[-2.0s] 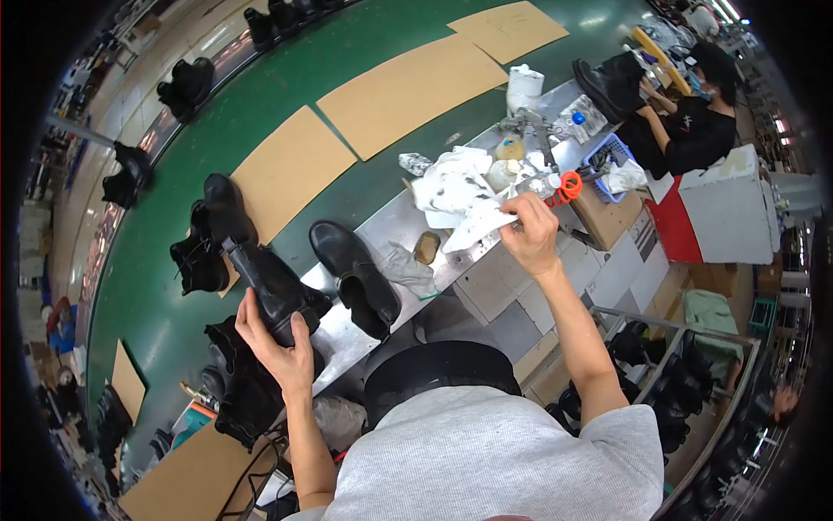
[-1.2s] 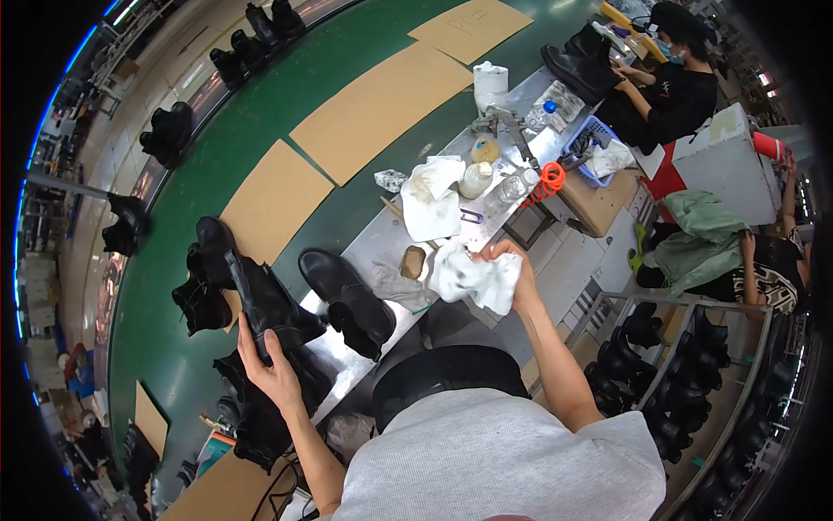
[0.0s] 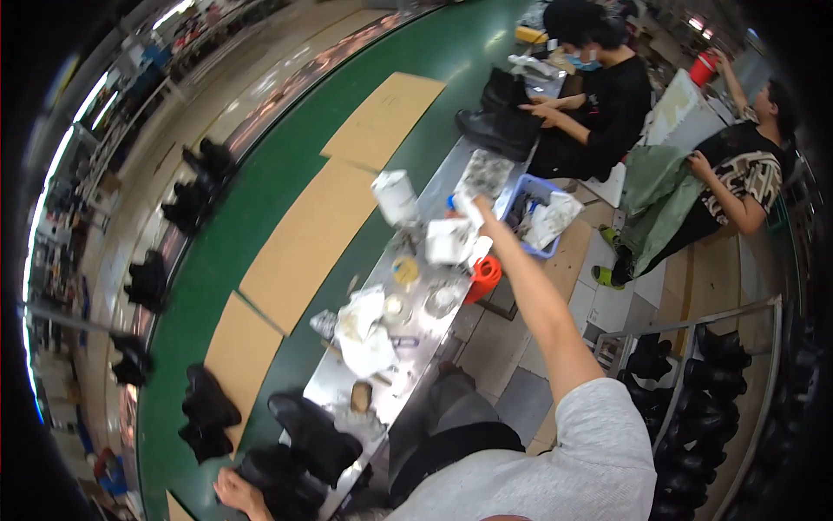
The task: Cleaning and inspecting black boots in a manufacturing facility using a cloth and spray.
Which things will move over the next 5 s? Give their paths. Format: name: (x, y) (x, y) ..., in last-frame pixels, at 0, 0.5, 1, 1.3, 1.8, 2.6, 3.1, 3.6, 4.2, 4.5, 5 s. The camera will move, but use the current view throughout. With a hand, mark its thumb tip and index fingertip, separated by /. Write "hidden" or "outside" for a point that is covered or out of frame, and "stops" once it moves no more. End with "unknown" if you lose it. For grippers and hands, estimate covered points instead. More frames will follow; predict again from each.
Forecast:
black ankle boot: (276, 475) (269, 457) (270, 455) (263, 475) (260, 474) (265, 471) (262, 472) (262, 466) (242, 469) (245, 474) (256, 470)
white cloth with black spots: (454, 240) (474, 245) (428, 291) (283, 496) (260, 498) (271, 470) (275, 482) (275, 491) (310, 427) (344, 397) (322, 384)
clear bottle with blue cap: (456, 208) (476, 190) (453, 216) (449, 229) stops
left hand: (228, 474)/(235, 479) (229, 464)/(234, 466) (247, 455)/(250, 453) (240, 470)/(227, 458) (240, 462)/(229, 450) (244, 458)/(234, 445) (243, 458)/(233, 446) (242, 456)/(232, 442) (221, 455)/(222, 439) (229, 465)/(229, 451) (270, 482)/(228, 438)
right hand: (459, 197)/(450, 199) (475, 243)/(464, 220) (429, 224)/(421, 228) (298, 468)/(268, 441) (281, 462)/(261, 447) (283, 433)/(278, 433) (289, 449)/(280, 443) (291, 453)/(273, 442) (335, 353)/(328, 364) (354, 354)/(364, 346) (372, 303)/(357, 288)

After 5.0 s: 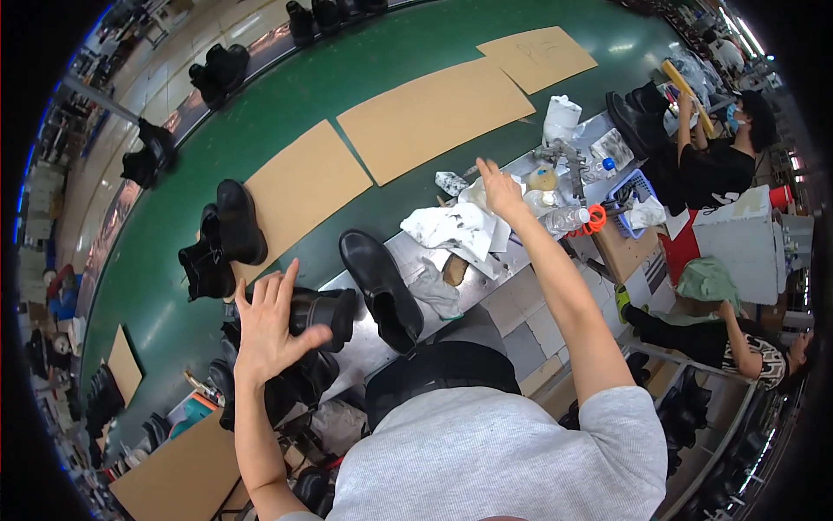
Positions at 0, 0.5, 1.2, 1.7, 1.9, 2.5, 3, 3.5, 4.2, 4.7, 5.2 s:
black ankle boot: (316, 317) (324, 317) (321, 303) (320, 312) (324, 312) (310, 304) (318, 167) (308, 196) (308, 277) (355, 334) (358, 322)
white cloth with black spots: (452, 232) (452, 232) (459, 238) (492, 232) (549, 266) (522, 260) (491, 296) (430, 305) (503, 286) (595, 277) (599, 242)
white cloth with yellow stain: (484, 204) (494, 215) (493, 223) stops
left hand: (332, 337)/(291, 264) (317, 353)/(326, 290) (321, 336)/(330, 283) (318, 342)/(324, 292) (322, 340)/(329, 289) (309, 333)/(314, 279) (327, 205)/(325, 150) (311, 229)/(306, 180) (306, 309)/(314, 258) (352, 367)/(358, 317) (350, 356)/(360, 303)
right hand: (493, 191)/(484, 170) (519, 217)/(521, 202) (469, 228)/(472, 232) (504, 227)/(507, 209) (530, 253)/(513, 243) (520, 254)/(517, 237) (477, 275)/(481, 274) (410, 301)/(412, 287) (480, 260)/(478, 254) (590, 247)/(589, 250) (572, 227)/(583, 222)

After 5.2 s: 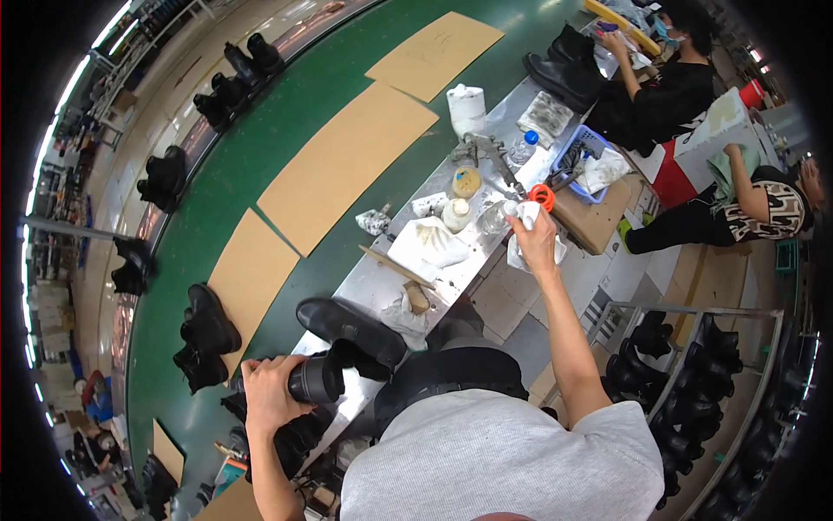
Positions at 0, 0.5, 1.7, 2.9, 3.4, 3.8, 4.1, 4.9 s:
black ankle boot: (307, 380) (305, 377) (318, 380) (324, 390) (318, 388) (315, 382) stops
white cloth with black spots: (531, 234) (529, 231) (360, 368) (360, 346) (351, 352) (348, 367) (351, 365) (347, 349)
right hand: (509, 221)/(522, 211) (507, 219)/(518, 209) (373, 382)/(363, 375) (372, 356)/(354, 345) (368, 364)/(359, 357) (364, 376)/(354, 372) (362, 404)/(357, 398) (364, 359)/(353, 353)

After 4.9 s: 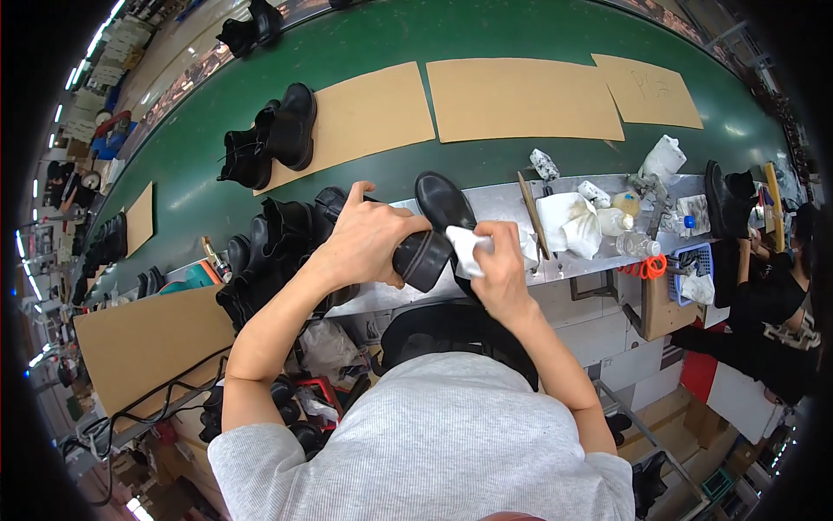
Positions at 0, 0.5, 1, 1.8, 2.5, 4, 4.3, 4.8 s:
black ankle boot: (414, 254) (416, 254) (415, 255) (413, 258) (401, 248) (394, 226) (391, 235) (390, 233)
white cloth with black spots: (471, 250) (470, 250) (460, 261) (477, 252) (561, 259) (675, 270) (674, 264) (654, 295)
clear bottle with blue cap: (677, 223) (677, 223) (677, 223) (677, 223) (677, 223) (677, 240) (680, 240) (677, 255)
left hand: (392, 283)/(419, 235) (395, 284)/(423, 236) (397, 281)/(422, 232) (396, 284)/(423, 237) (388, 286)/(399, 231) (389, 265)/(370, 202) (385, 269)/(365, 204) (383, 278)/(370, 214)
right hand: (478, 271)/(475, 258) (477, 269)/(473, 256) (461, 284)/(460, 273) (479, 269)/(468, 244) (574, 237)/(572, 233) (675, 241)/(683, 247) (688, 252)/(689, 257) (686, 261)/(678, 257)

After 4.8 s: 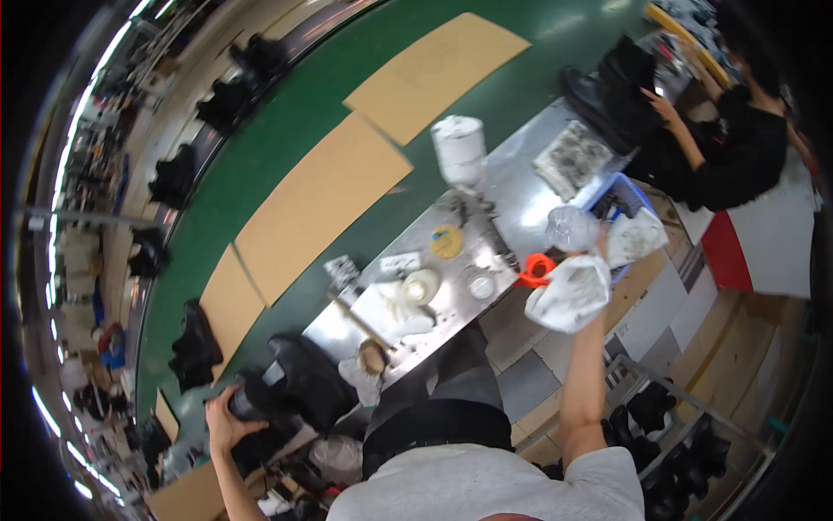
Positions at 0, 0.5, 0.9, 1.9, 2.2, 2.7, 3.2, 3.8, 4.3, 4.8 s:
black ankle boot: (258, 397) (264, 403) (273, 399) (278, 399) (275, 396) (276, 400) (274, 393) (274, 396) (210, 319) (282, 208)
white cloth with black spots: (569, 294) (497, 296) (317, 370) (326, 362) (327, 381) (329, 376) (325, 374) (358, 331) (360, 320) (360, 320)
clear bottle with blue cap: (573, 229) (554, 225) (533, 222) stops
spray gun with white cup: (463, 178) (463, 178) (463, 178) (463, 178) (463, 178) (463, 178) (463, 178) (463, 178) (488, 168) (487, 187)
left hand: (264, 429)/(240, 392) (272, 427)/(255, 388) (273, 424)/(260, 388) (276, 425)/(265, 390) (273, 423)/(262, 387) (272, 425)/(264, 391) (271, 424)/(263, 387) (266, 425)/(259, 383) (214, 357)/(196, 310) (272, 246)/(283, 208)
right hand: (592, 225)/(582, 224) (449, 300)/(448, 283) (288, 400)/(275, 394) (292, 388)/(281, 384) (289, 423)/(276, 418) (291, 419)/(282, 416) (285, 419)/(275, 415) (313, 343)/(312, 306) (483, 214)/(494, 206) (463, 302)/(456, 265)

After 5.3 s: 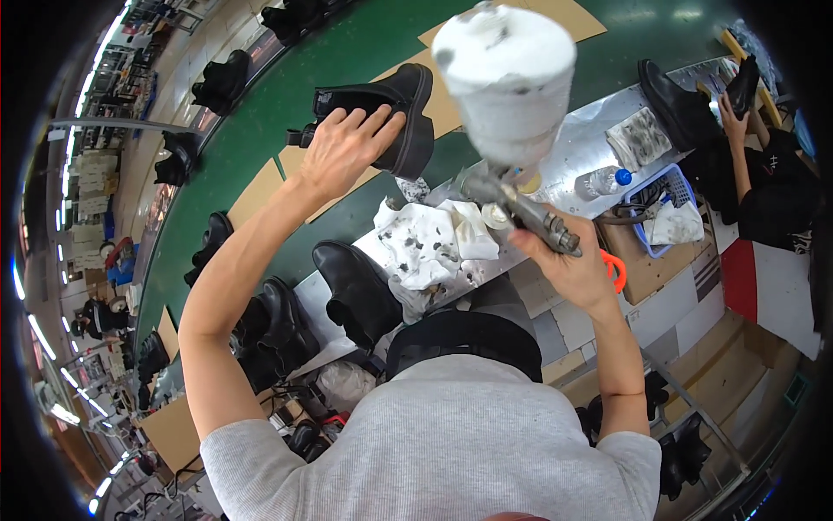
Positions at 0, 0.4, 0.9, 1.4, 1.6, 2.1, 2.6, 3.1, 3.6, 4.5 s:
black ankle boot: (381, 124) (377, 151) (350, 184) (357, 139) (358, 125) (328, 149) (246, 317) (246, 349) stops
black ankle boot: (357, 293) (357, 293) (357, 293) (357, 293) (357, 293) (357, 293) (357, 293) (348, 287) (302, 225) (336, 193)
spray gun with white cup: (508, 143) (515, 138) (495, 152) (500, 134) (488, 138) (472, 134) (488, 161) (475, 181) (415, 161) (452, 140)
left hand: (371, 141)/(395, 112) (363, 159)/(375, 132) (365, 168)/(380, 144) (364, 149)/(378, 132) (363, 147)/(388, 121) (349, 175)/(370, 148) (304, 331)/(308, 313) (380, 322)/(374, 297) (297, 271)/(294, 235) (319, 210)/(311, 195)
right hand: (510, 235)/(517, 209) (500, 235)/(512, 207) (490, 256)/(500, 221) (490, 235)/(504, 202) (487, 238)/(498, 206) (478, 231)/(485, 208) (481, 250)/(474, 230) (473, 266)/(468, 249) (434, 252)/(442, 244) (466, 258)/(475, 217)

